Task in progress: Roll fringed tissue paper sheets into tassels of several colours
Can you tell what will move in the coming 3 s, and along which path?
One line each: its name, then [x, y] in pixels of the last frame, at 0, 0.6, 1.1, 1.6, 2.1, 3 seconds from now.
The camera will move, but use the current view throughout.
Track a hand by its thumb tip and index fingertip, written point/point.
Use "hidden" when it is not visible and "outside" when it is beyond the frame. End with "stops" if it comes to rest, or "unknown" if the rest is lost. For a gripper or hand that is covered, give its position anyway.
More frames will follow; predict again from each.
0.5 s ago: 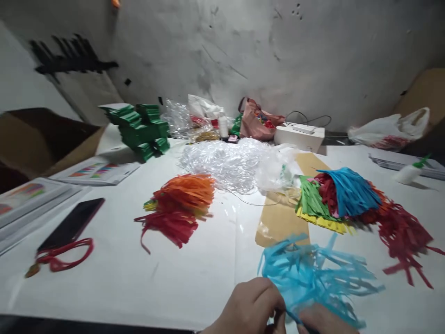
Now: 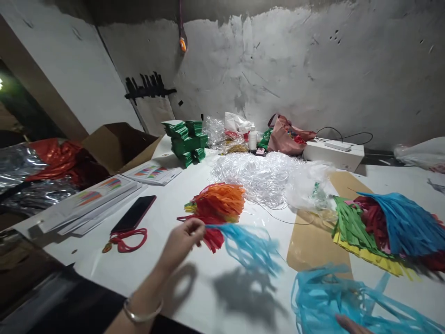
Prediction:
light blue rolled tassel: [245, 243] [212, 220] stops
light blue fringed tissue sheet: [351, 308] [351, 308] [368, 315] [365, 332] [376, 333] outside
left hand: [208, 229]/[206, 235] [240, 258]/[243, 253] outside/[340, 330] [311, 303]/[319, 295] outside unknown

